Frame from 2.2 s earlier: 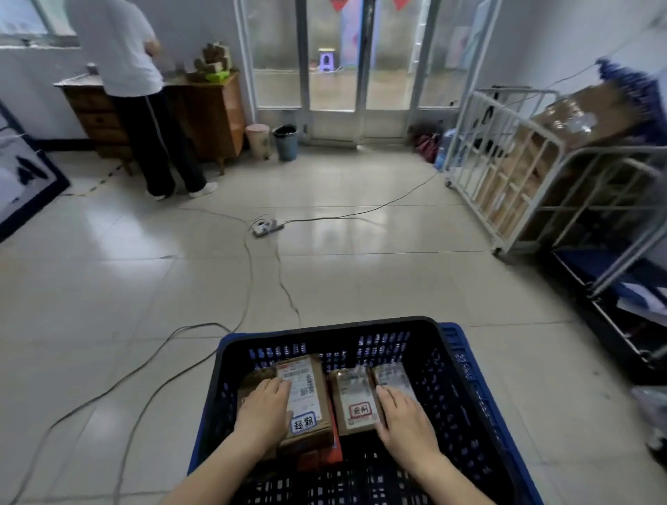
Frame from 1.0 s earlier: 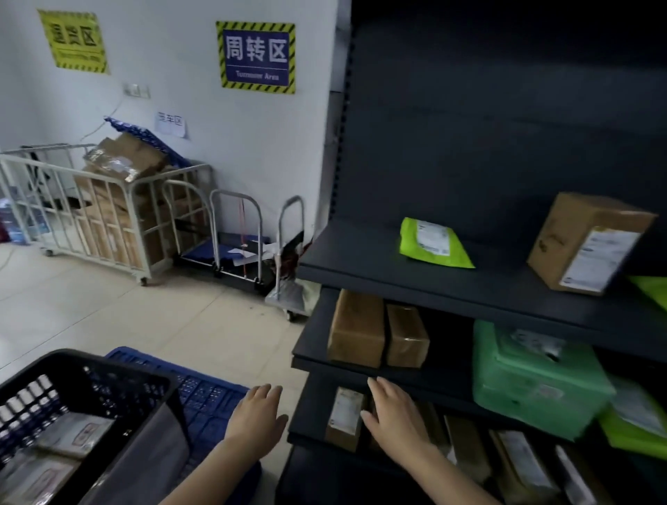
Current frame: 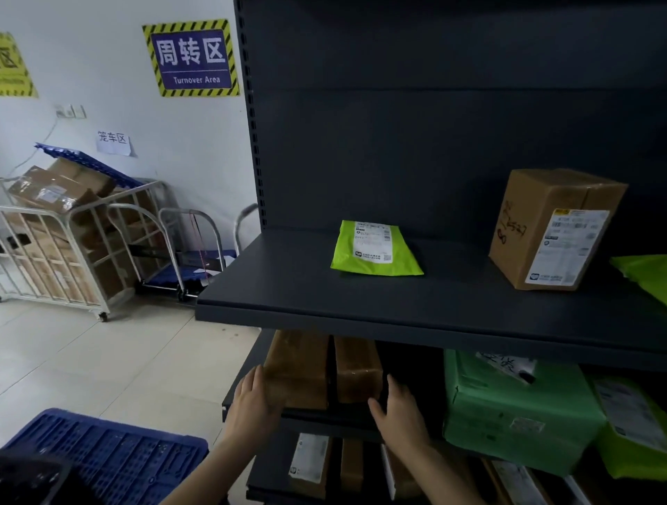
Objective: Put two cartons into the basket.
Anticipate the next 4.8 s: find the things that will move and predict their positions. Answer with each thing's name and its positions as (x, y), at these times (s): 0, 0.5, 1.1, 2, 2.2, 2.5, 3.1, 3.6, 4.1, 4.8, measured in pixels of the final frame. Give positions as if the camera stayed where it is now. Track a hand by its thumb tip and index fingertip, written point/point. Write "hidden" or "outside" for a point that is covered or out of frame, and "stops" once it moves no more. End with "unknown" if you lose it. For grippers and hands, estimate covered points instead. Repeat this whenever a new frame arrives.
large taped brown carton: (297, 369) (298, 373) (298, 382) (292, 379) (278, 378) (277, 377) (294, 377) (289, 373) (278, 374) (278, 374)
small carton with red stamp and scribbled label: (357, 369) (352, 374) (356, 393) (353, 397) (347, 402) (370, 400) (382, 400) (383, 404) (408, 422) (413, 398)
left hand: (284, 390)/(260, 361) (277, 368)/(271, 360) (305, 402)/(267, 366) (324, 402)/(268, 371) (312, 414)/(254, 371) (296, 404)/(255, 373) (276, 388)/(268, 381) (296, 410)/(285, 385) (401, 415)/(388, 417) (406, 387)/(399, 383)
right hand: (369, 393)/(388, 368) (357, 381)/(378, 364) (342, 404)/(383, 377) (338, 420)/(375, 388) (334, 427)/(370, 391) (359, 420)/(396, 388) (369, 415)/(404, 386) (373, 431)/(408, 388) outside/(398, 468) (587, 407)/(609, 397)

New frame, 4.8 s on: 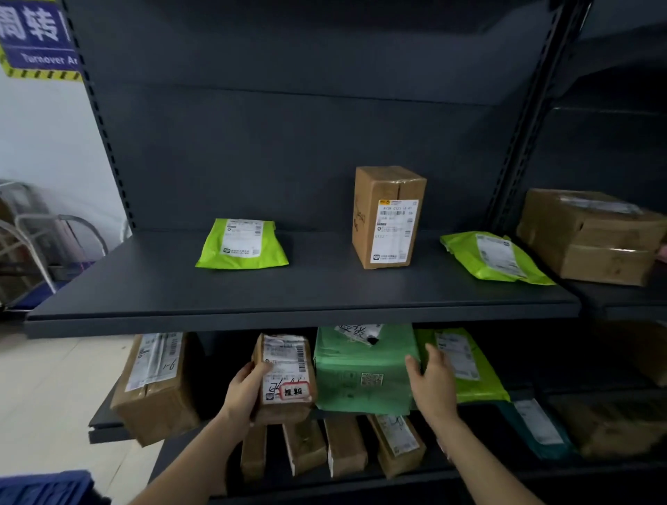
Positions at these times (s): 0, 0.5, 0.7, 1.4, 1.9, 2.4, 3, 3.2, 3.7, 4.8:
small carton with red stamp and scribbled label: (283, 377) (282, 416) (282, 427) (275, 384) (266, 406) (410, 465) (464, 404) (462, 394) (444, 387) (463, 398)
green cardboard box: (366, 369) (371, 377) (372, 381) (357, 369) (350, 366) stops
lime green mailer bag: (463, 364) (463, 364) (463, 364) (463, 364) (463, 364) (463, 364) (463, 364) (460, 348) (447, 352) (491, 384)
left hand: (272, 368)/(270, 367) (265, 406)/(279, 412) (266, 417)/(280, 424) (259, 372)/(271, 378) (248, 397)/(251, 393) (394, 459)/(386, 453) (456, 390)/(447, 396) (453, 380)/(455, 391) (433, 377)/(438, 387) (455, 385)/(443, 389)
right hand: (408, 357)/(427, 346) (420, 399)/(425, 382) (422, 405)/(427, 387) (397, 351)/(406, 343) (418, 377)/(427, 357) (528, 434)/(530, 405) (513, 404)/(509, 378) (493, 389)/(482, 364) (489, 376)/(469, 363) (573, 472)/(552, 445)

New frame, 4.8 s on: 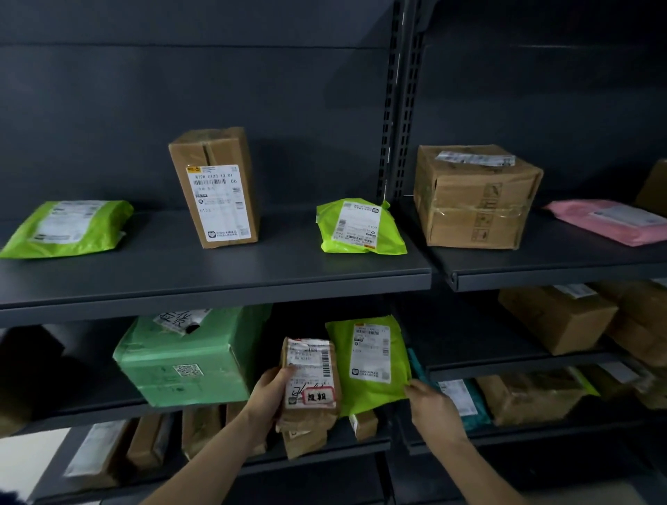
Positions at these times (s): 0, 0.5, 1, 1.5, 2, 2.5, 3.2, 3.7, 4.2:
small carton with red stamp and scribbled label: (310, 381) (299, 399) (239, 504) outside outside outside outside outside outside
lime green mailer bag: (370, 361) (359, 334) (359, 334) (359, 334) (359, 334) hidden hidden hidden hidden
short carton with white label: (99, 453) (99, 453) (99, 453) (99, 453) (99, 453) (99, 453) (96, 456) (118, 428) (118, 428)
left hand: (295, 369)/(295, 373) (283, 392)/(288, 388) (218, 493)/(217, 484) outside outside outside outside outside outside
right hand: (426, 452)/(408, 425) (382, 397)/(386, 364) (340, 476)/(342, 431) outside/(227, 470) outside/(143, 489) (83, 489)/(100, 454) (88, 486)/(77, 465) (121, 454)/(150, 419) outside/(142, 485)

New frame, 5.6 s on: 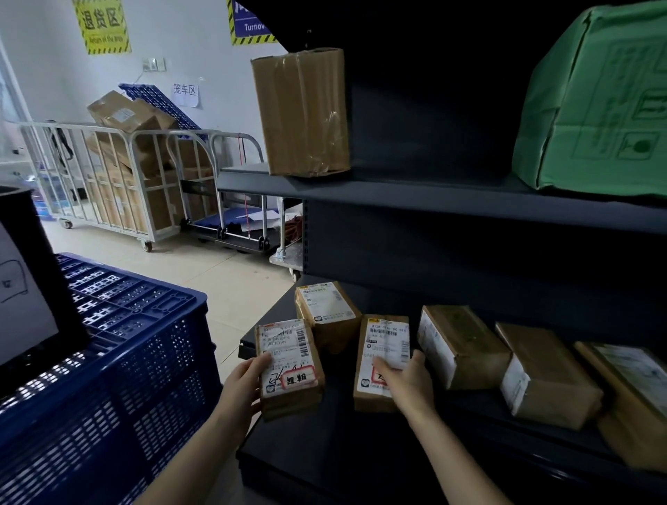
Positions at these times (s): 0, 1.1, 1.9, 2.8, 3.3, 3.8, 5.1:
small carton with red stamp and scribbled label: (289, 367) (100, 200) hidden hidden outside outside outside
slim carton with red-stamped label: (381, 361) (266, 256) outside outside outside outside outside
left hand: (268, 356)/(278, 362) (45, 184)/(82, 195) unknown
right hand: (373, 359)/(399, 354) (279, 227)/(304, 221) outside outside outside outside outside

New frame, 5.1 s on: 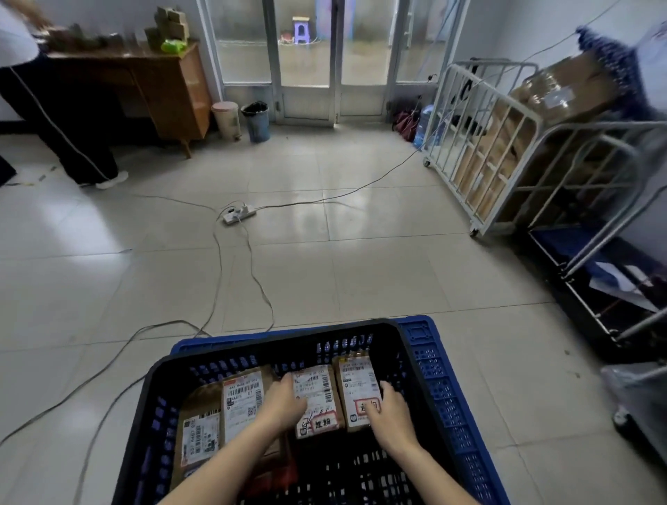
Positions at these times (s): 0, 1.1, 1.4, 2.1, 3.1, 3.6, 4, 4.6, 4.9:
small carton with red stamp and scribbled label: (316, 401) (311, 428) (311, 428) hidden hidden hidden hidden hidden hidden
slim carton with red-stamped label: (359, 390) (356, 433) (356, 433) hidden hidden hidden hidden hidden hidden
left hand: (304, 396)/(289, 371) outside unknown
right hand: (367, 400)/(371, 382) outside unknown

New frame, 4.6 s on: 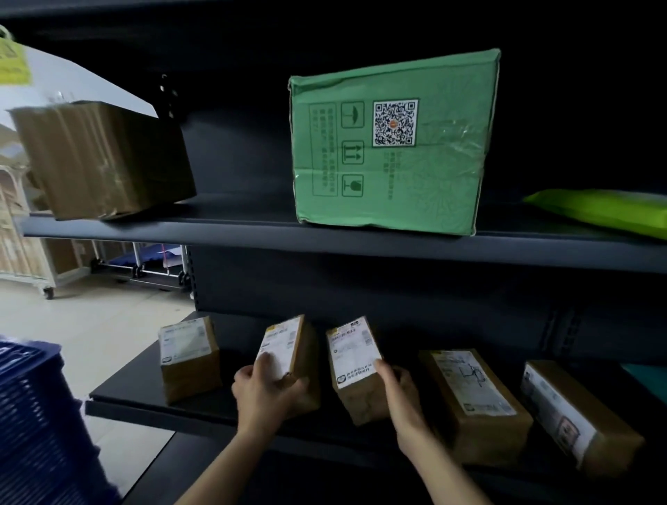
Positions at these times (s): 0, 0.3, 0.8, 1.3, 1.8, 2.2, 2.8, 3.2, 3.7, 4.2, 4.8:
small brown carton with dark-marked tape: (289, 362) (306, 375) (276, 369) (271, 373) (271, 373) (271, 373) (271, 373) (271, 373) (271, 373) hidden hidden
small brown carton with white label: (357, 369) (359, 379) (330, 376) (321, 369) stops
brown carton with handwriting on label: (475, 403) (475, 403) (475, 403) (475, 403) (466, 403) (423, 389) (406, 384) (406, 382) (403, 387) stops
narrow carton with red-stamped label: (579, 418) (579, 418) (579, 418) (579, 418) (564, 413) (489, 398) (475, 405) (483, 399) (539, 431) (639, 429) (650, 431)
teal mailer bag: (648, 380) (648, 380) (648, 380) (648, 380) (648, 380) (648, 380) (648, 380) (648, 380) (648, 380) (648, 380) outside
left hand: (303, 381)/(273, 358) (331, 395)/(297, 354) (295, 388)/(266, 351) (382, 407)/(363, 367) (474, 435)/(471, 390) (415, 409)/(416, 375) (395, 408)/(392, 363) (430, 467)/(440, 431) (552, 457)/(540, 448) (663, 451)/(618, 422) outside/(645, 434)
right hand: (374, 361)/(380, 369) (376, 378)/(372, 383) (345, 373)/(345, 368) (418, 376)/(428, 356) (581, 430)/(604, 402) (508, 412)/(523, 403) (500, 412)/(511, 415) (464, 425)/(500, 397) (534, 484)/(578, 447) outside outside

